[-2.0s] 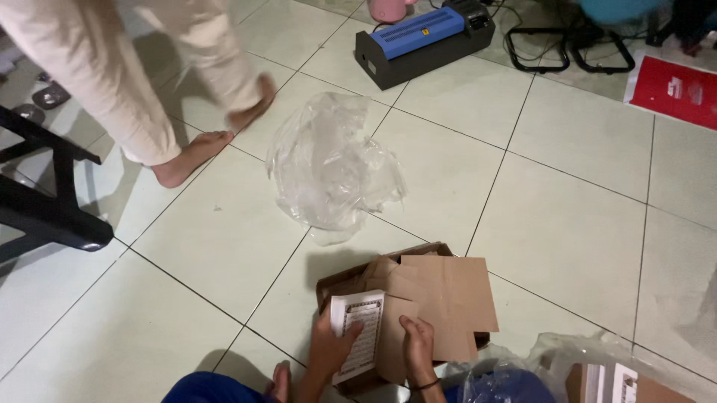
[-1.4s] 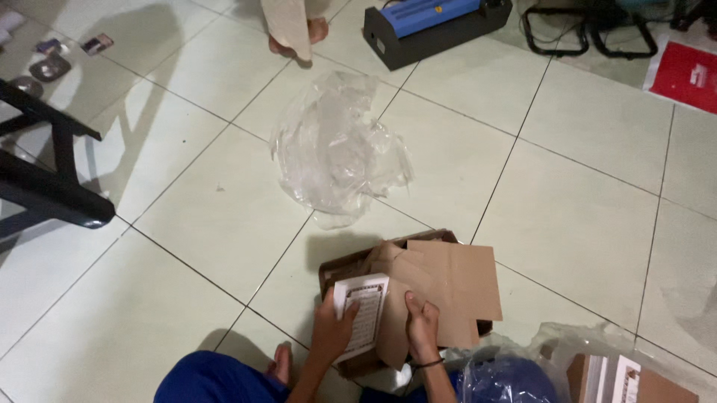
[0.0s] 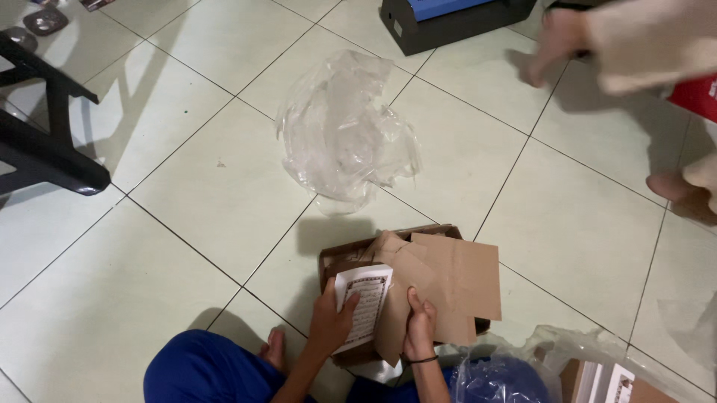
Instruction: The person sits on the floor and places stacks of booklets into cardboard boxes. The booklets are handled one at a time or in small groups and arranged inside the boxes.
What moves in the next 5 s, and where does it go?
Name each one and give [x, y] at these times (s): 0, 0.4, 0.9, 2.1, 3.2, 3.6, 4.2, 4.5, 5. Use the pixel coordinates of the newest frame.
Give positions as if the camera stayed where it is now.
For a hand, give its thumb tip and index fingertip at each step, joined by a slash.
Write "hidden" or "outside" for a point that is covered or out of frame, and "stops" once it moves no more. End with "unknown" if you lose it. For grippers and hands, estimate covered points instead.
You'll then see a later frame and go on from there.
white booklet with ornate border: [362, 306] [353, 302] [356, 300] [348, 297] [342, 294] [342, 294] [336, 287] [337, 288] [342, 292]
brown paper cover sheet: [398, 316] [395, 309] [398, 304] [398, 294] [391, 282] [392, 282] [386, 271] [389, 271] [395, 276]
left hand: [358, 299]/[353, 295] [349, 294]/[345, 287] [353, 294]/[347, 291] [341, 289]/[337, 281] [329, 286]/[323, 274] [331, 285]/[324, 270] [326, 281]/[318, 266] [324, 281]/[317, 262] [332, 286]/[326, 271]
right hand: [412, 295]/[409, 300] [405, 293]/[400, 298] [401, 295]/[399, 296] [397, 299]/[393, 295] [390, 304]/[390, 300] [393, 302]/[395, 307] [382, 305]/[388, 322] [388, 303]/[383, 322] [382, 304]/[380, 304]

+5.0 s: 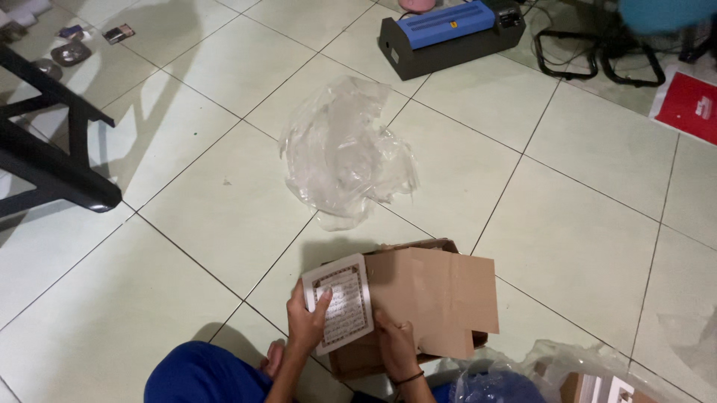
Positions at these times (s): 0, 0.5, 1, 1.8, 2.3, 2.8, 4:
white booklet with ornate border: [339, 302] [346, 307] [355, 314] [359, 316] [365, 329] [393, 326] [337, 321]
brown paper cover sheet: [392, 288] [400, 291] [407, 296] [412, 296] [416, 301] [402, 294] [356, 310]
left hand: [329, 297]/[324, 282] [335, 301]/[330, 283] [343, 311]/[340, 299] [348, 312]/[344, 300] [353, 321]/[349, 314] [351, 343]/[361, 334] [339, 325]/[346, 310]
right hand: [379, 316]/[378, 316] [388, 312]/[399, 303] [399, 313]/[397, 309] [395, 314]/[383, 314] [409, 326]/[382, 321] [404, 323]/[401, 316] [393, 338]/[397, 315]

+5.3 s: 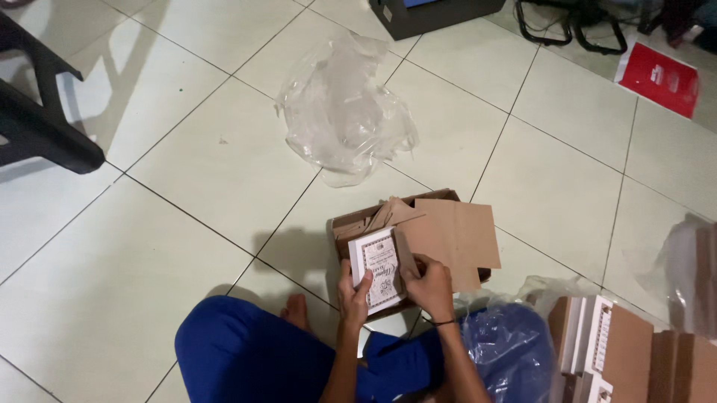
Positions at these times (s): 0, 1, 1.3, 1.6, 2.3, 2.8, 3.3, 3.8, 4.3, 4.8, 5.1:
white booklet with ornate border: [378, 272] [382, 275] [380, 275] [377, 275] [372, 276] [363, 271] [344, 266] [354, 265] [366, 269] [394, 289] [390, 337]
brown paper cover sheet: [406, 257] [432, 271] [431, 271] [429, 267] [429, 266] [422, 255] [441, 251] [435, 255] stops
left hand: [372, 276]/[366, 274] [376, 274]/[372, 270] [372, 272]/[367, 266] [369, 273]/[363, 266] [362, 273]/[354, 265] [352, 270]/[345, 263] [328, 270]/[320, 266] [337, 268]/[329, 259] [358, 268]/[349, 259] [322, 268]/[329, 263] [391, 307]/[389, 308]
right hand: [405, 276]/[410, 261] [427, 256]/[435, 277] [432, 259]/[426, 264] [417, 272]/[418, 274] [429, 272]/[425, 272] [413, 288]/[417, 295] [437, 275]/[432, 278] [409, 281]/[412, 264] [396, 286]/[397, 282] [424, 293]/[421, 283] [406, 318]/[400, 309]

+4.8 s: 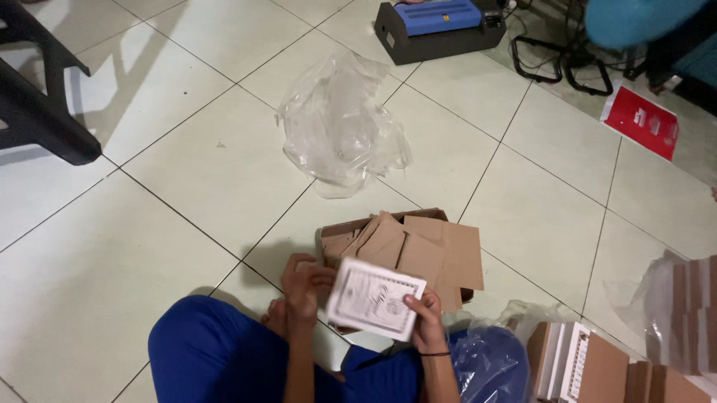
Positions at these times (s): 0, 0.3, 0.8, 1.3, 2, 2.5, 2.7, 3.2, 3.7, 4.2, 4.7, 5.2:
white booklet with ornate border: [376, 299] [369, 346] [372, 328] [382, 317] [381, 318] [383, 318] [384, 318] [390, 316] [396, 320] [394, 326] [394, 329] [405, 328]
left hand: [308, 272]/[315, 268] [372, 316]/[370, 317] [365, 303]/[368, 303] [362, 295]/[368, 298] [359, 302]/[364, 306] [361, 303]/[367, 303] [363, 302]/[368, 303] [359, 298]/[364, 306] [376, 301]/[379, 301] [382, 311]/[380, 308] [383, 312]/[379, 312] [374, 308]/[376, 309]
right hand: [406, 305]/[403, 295] [386, 328]/[381, 320] [424, 307]/[396, 302] [394, 297]/[389, 297] [394, 297]/[387, 298] [395, 296]/[388, 296] [395, 296]/[388, 296] [400, 296]/[393, 294] [411, 298]/[395, 294] [410, 299]/[398, 301] [408, 299]/[397, 302] [423, 300]/[407, 295]

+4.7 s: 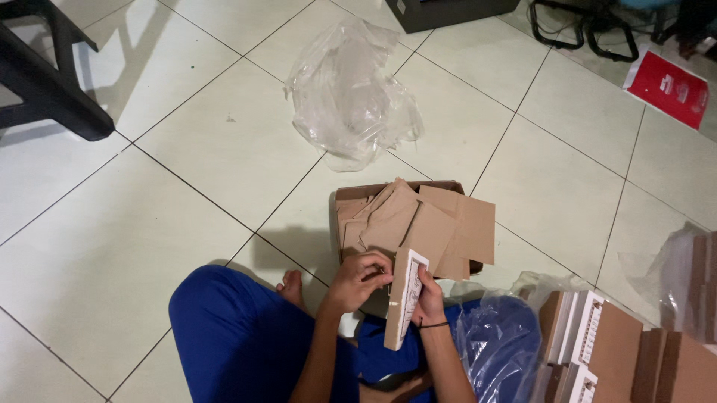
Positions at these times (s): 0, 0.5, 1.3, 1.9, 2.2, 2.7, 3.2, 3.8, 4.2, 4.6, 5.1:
white booklet with ornate border: [407, 298] [417, 298] [417, 296] [410, 300] [411, 301] [407, 283] [379, 275] [352, 283] [360, 294] outside outside
left hand: [395, 281]/[392, 280] [387, 276]/[389, 277] [408, 299]/[405, 300] [403, 291]/[408, 261] [398, 296]/[405, 277] [386, 266]/[393, 269] [361, 252]/[362, 265] [351, 256]/[366, 257] [336, 277]/[341, 272] outside/[502, 400] outside
right hand: [420, 270]/[409, 273] [435, 271]/[419, 266] [436, 270]/[420, 264] [431, 272]/[416, 264] [432, 272]/[419, 264] [426, 267]/[421, 265] [387, 280]/[392, 261] [438, 312]/[400, 276] [399, 366]/[401, 273] outside outside

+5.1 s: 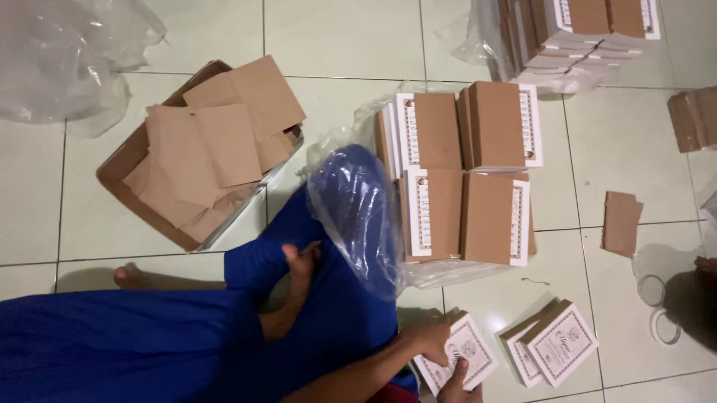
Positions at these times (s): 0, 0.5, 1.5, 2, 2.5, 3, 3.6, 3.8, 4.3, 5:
white booklet with ornate border: [513, 221] [513, 221] [284, 225] [145, 228] [181, 217] [144, 237] [143, 256] stops
brown paper cover sheet: [488, 218] [488, 218] [263, 231] [126, 238] [161, 222] [158, 232] [208, 231] [211, 227] [214, 226] [217, 224]
left hand: [449, 369]/[469, 320] [442, 340]/[444, 336] [237, 259]/[249, 235] [137, 243]/[130, 248] [198, 222]/[128, 217] [149, 246]/[163, 248] [138, 253]/[129, 250] [127, 245]/[124, 251] [117, 249]/[118, 254] [115, 250]/[119, 256]

